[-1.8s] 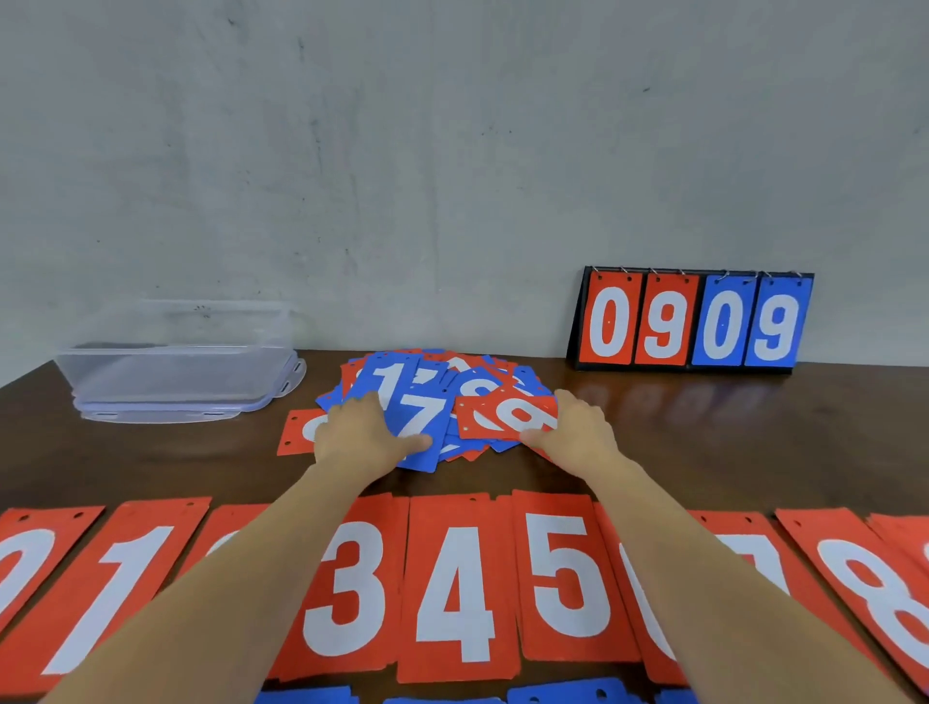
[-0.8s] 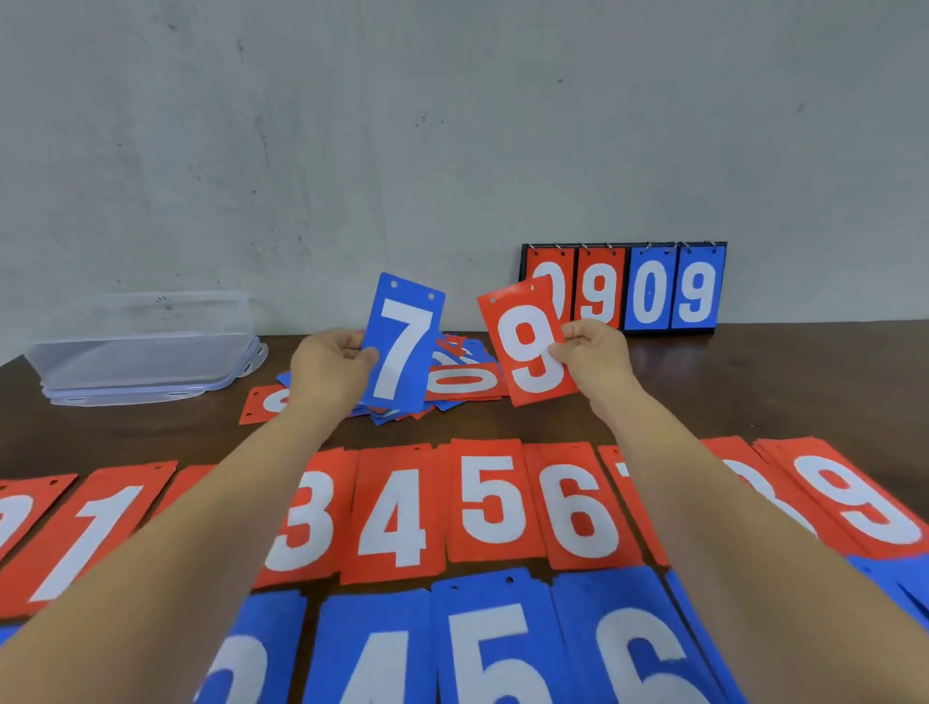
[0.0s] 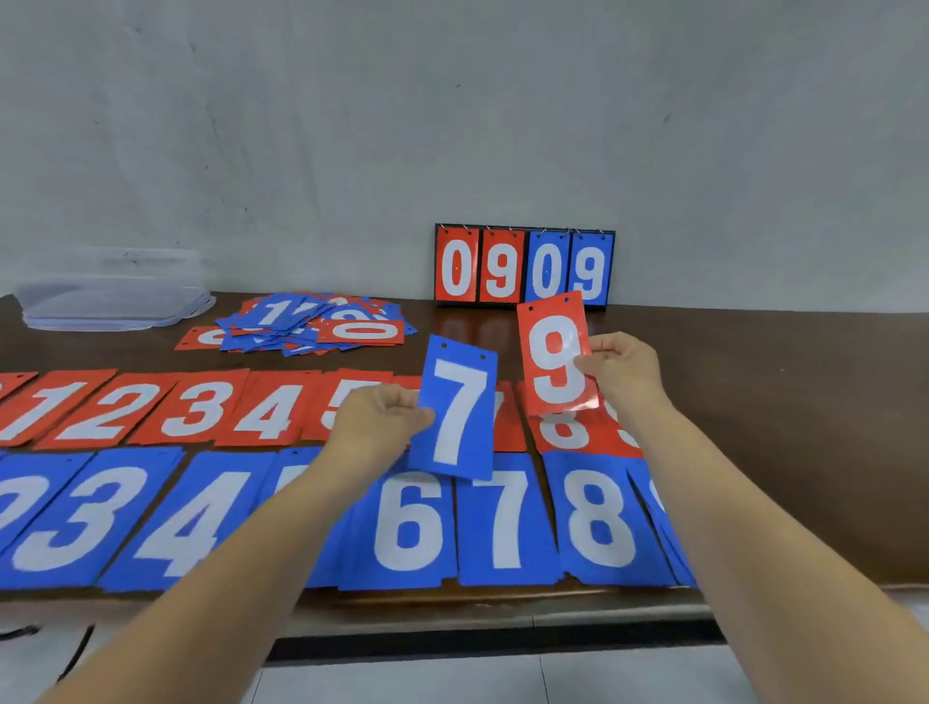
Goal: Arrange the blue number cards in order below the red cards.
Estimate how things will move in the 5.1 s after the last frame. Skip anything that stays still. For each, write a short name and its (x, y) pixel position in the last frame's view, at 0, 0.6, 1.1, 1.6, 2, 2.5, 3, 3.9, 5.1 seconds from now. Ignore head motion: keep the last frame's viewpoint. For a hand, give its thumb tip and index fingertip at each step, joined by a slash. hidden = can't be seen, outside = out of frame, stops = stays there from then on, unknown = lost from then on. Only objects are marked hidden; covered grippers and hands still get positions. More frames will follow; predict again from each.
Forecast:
blue 7 card: (456, 408) (496, 496) (498, 510) (505, 497) stops
red 9 card: (556, 354) (621, 389) (621, 418) (645, 420) (645, 420) (645, 420) (645, 420) (645, 420) hidden
blue 1 card: (271, 311) (271, 311) (271, 311) (271, 311) (271, 311) (271, 311) (267, 326) (264, 335) outside
red 0 card: (361, 331) (361, 331) (361, 331) (361, 331) (361, 331) (354, 329) (365, 333) (389, 320) (129, 346)
left hand: (430, 409)/(427, 423) (475, 486)/(456, 462) (490, 492)/(472, 445) (460, 444)/(444, 390) (346, 384)/(334, 344) (277, 332)/(270, 307) (262, 346)/(266, 340) (236, 330)/(223, 321) outside
right hand: (576, 355)/(581, 345) (657, 388)/(657, 376) (651, 410)/(654, 394) (535, 403)/(545, 364) (427, 369)/(438, 335) (370, 329)/(382, 313) (362, 335)/(393, 318) (406, 315)/(416, 308) (141, 349)/(163, 345)

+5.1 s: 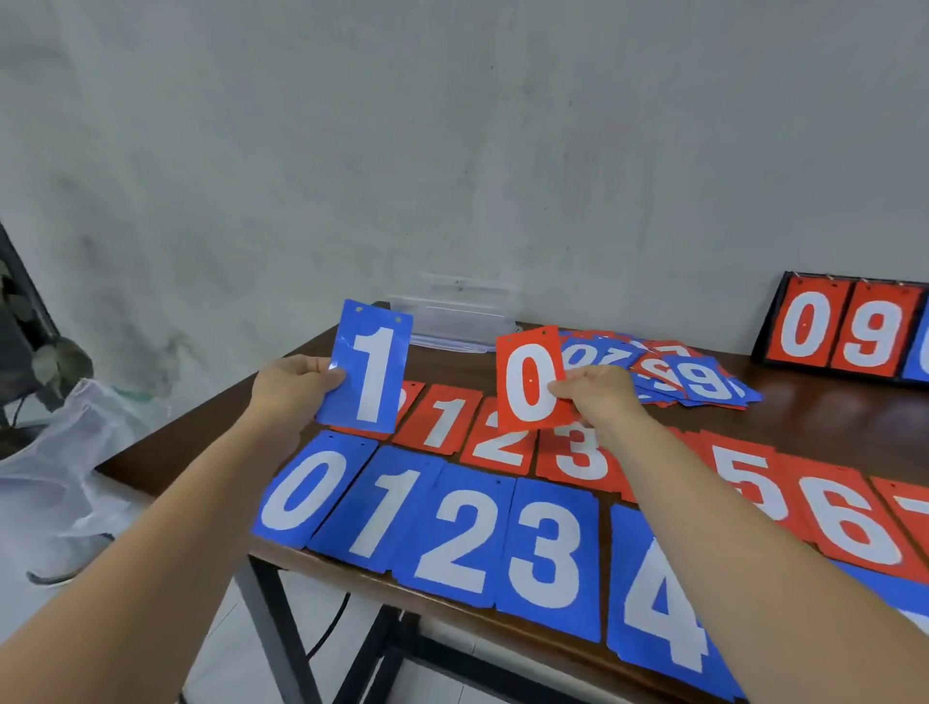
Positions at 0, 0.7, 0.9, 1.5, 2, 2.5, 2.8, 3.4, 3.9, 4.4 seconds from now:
blue 1 card: (367, 369) (294, 405) (292, 406) (365, 457) (384, 502) stops
red 0 card: (533, 379) (378, 402) stops
blue 0 card: (579, 356) (579, 356) (579, 356) (579, 356) (579, 356) (579, 356) (579, 356) (572, 363) (567, 378) (563, 377)
blue 7 card: (615, 357) (615, 357) (615, 357) (615, 357) (615, 357) (615, 357) (615, 357) (618, 368) (653, 389) (665, 389)
left hand: (343, 369)/(345, 375) (265, 400)/(264, 406) (265, 400)/(262, 406) (334, 443)/(336, 442) (352, 481)/(343, 463) (489, 425)/(480, 389) (546, 388)/(539, 360) (566, 382)/(564, 366) (557, 365)/(540, 364) (572, 374)/(536, 352)
right hand: (547, 384)/(556, 382) (387, 404)/(402, 402) (389, 405)/(405, 398) (463, 405)/(482, 387) (516, 441)/(529, 419) (589, 436)/(608, 404) (628, 398)/(641, 375) (609, 386)/(622, 371) (667, 382)/(691, 381) (645, 387)/(696, 385)

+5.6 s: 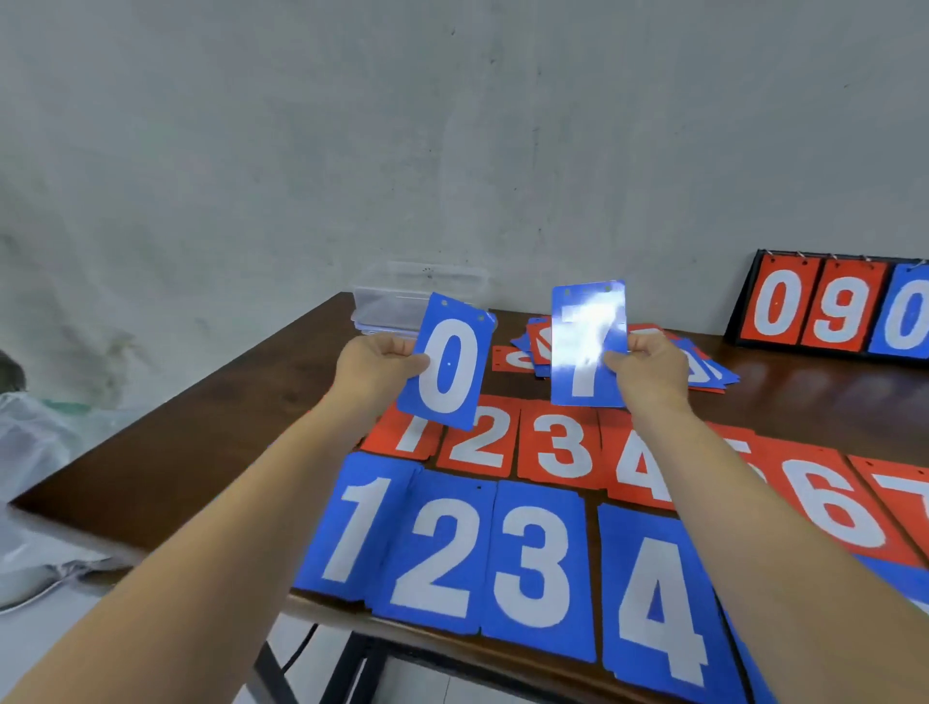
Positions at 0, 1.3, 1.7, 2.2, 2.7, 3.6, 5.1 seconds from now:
blue 0 card: (449, 361) (307, 493) (285, 489) (285, 489) (285, 489) (285, 489) hidden
blue 7 card: (588, 344) (526, 445) (670, 495) outside outside stops
red 6 card: (559, 339) (559, 339) (559, 339) (559, 339) (559, 339) (559, 339) (573, 355)
blue 9 card: (697, 367) (697, 367) (697, 367) (697, 367) (697, 367) (697, 367) (689, 393)
left hand: (427, 357)/(423, 361) (302, 487)/(293, 447) (490, 484)/(471, 436) (707, 515)/(669, 461) (767, 558)/(720, 492) (620, 410)/(590, 375) (583, 358)/(547, 337)
right hand: (607, 350)/(615, 344) (546, 449)/(572, 430) (712, 501)/(732, 481) outside outside (734, 422)/(749, 389) (681, 384)/(731, 372)

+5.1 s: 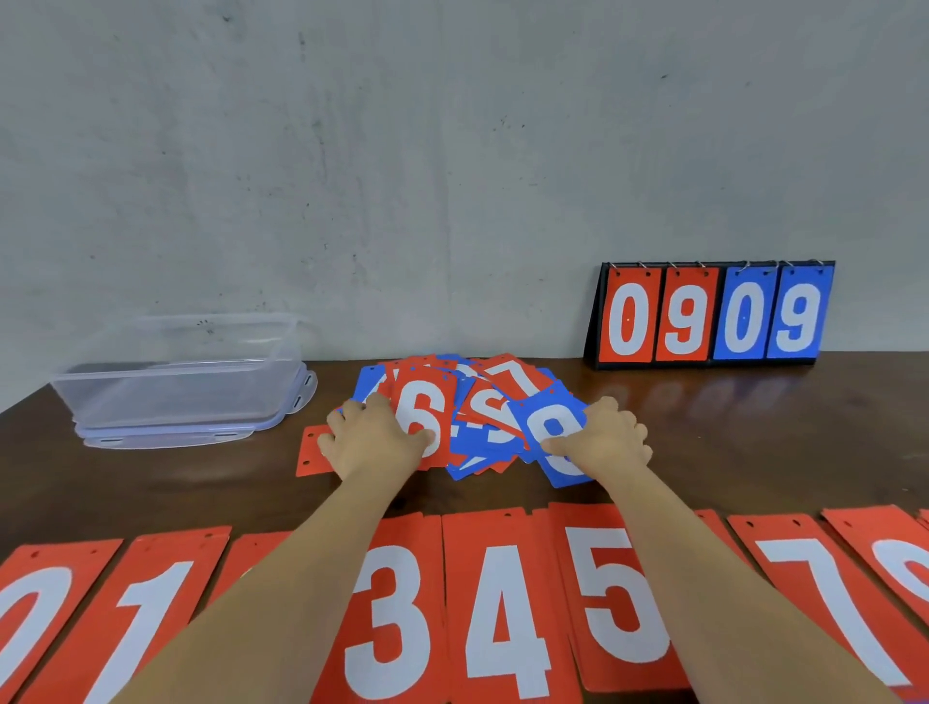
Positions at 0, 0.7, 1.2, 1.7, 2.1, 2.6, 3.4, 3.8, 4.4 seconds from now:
red 6 card: (418, 417) (475, 385) (658, 519) (676, 560) (695, 572) (698, 583) stops
blue 9 card: (557, 434) (612, 388) (807, 457) outside outside outside outside stops
left hand: (425, 427)/(378, 403) (447, 393)/(447, 388) (665, 524)/(621, 490) (689, 580)/(654, 542) (770, 597)/(708, 535) (857, 654)/(784, 573) (701, 609)/(633, 518) (459, 497)/(425, 447) (420, 459)/(412, 427)
right hand: (545, 439)/(596, 412) (631, 386)/(644, 380) (876, 464)/(880, 446) outside outside outside outside (618, 494)/(626, 443) (501, 435)/(527, 431)

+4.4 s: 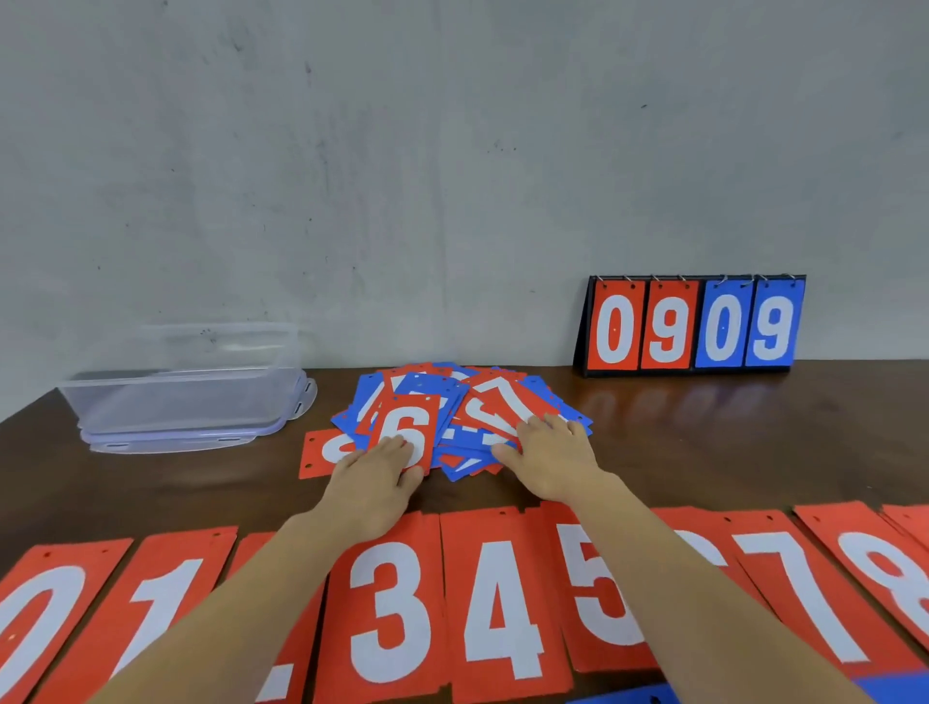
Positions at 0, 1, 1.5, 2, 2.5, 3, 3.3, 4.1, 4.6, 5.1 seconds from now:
red 6 card: (402, 433) (398, 424) (424, 396) (561, 454) (694, 532) (704, 586) (702, 592) (694, 597) stops
red 7 card: (505, 401) (529, 413) (554, 390) (689, 428) (839, 508) (769, 560) (775, 576) (787, 561) stops
blue 7 card: hidden hidden hidden (413, 416) (413, 416) (413, 416) (413, 416) (413, 416) (415, 417) (467, 439)
left hand: (418, 462)/(410, 432) (390, 431)/(362, 405) (405, 405)/(388, 390) (547, 473)/(532, 448) (688, 547)/(662, 524) (708, 588)/(655, 553) (705, 590)/(649, 546) (548, 498)/(515, 450) (439, 461)/(421, 437) (473, 435)/(434, 415)
right hand: (495, 439)/(519, 435) (525, 425)/(559, 402) (583, 397)/(581, 387) (740, 441)/(738, 432) (906, 526)/(897, 504) (824, 580)/(826, 539) (833, 578)/(839, 544) (648, 502)/(643, 460) (536, 464)/(551, 440) (548, 442)/(584, 413)

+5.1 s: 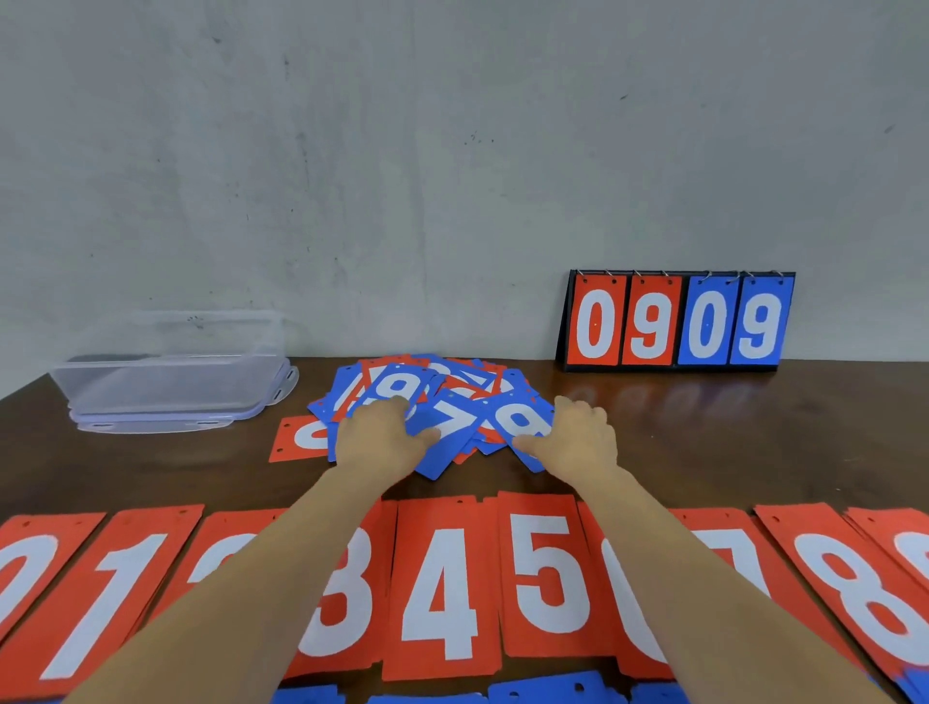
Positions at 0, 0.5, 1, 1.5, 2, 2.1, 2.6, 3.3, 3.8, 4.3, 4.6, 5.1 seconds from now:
blue 7 card: (440, 428) (436, 428) (438, 405) (438, 442) (448, 530) (478, 560) outside outside outside outside outside hidden
blue 9 card: (524, 427) (529, 420) (538, 393) (551, 407) (608, 457) (653, 489) (928, 629) outside (923, 645) outside stops
left hand: (439, 424)/(404, 403) (429, 429)/(399, 407) (411, 399)/(401, 389) (406, 439)/(395, 423) (415, 525)/(409, 529) (441, 567)/(440, 563) outside outside outside outside (766, 676)/(697, 583) (453, 485)/(429, 447)
right hand: (515, 432)/(554, 406) (530, 429)/(556, 405) (559, 396)/(569, 390) (588, 426)/(599, 420) (663, 515)/(676, 504) (725, 568)/(731, 560) outside outside outside outside outside/(926, 588) (554, 476)/(558, 443)

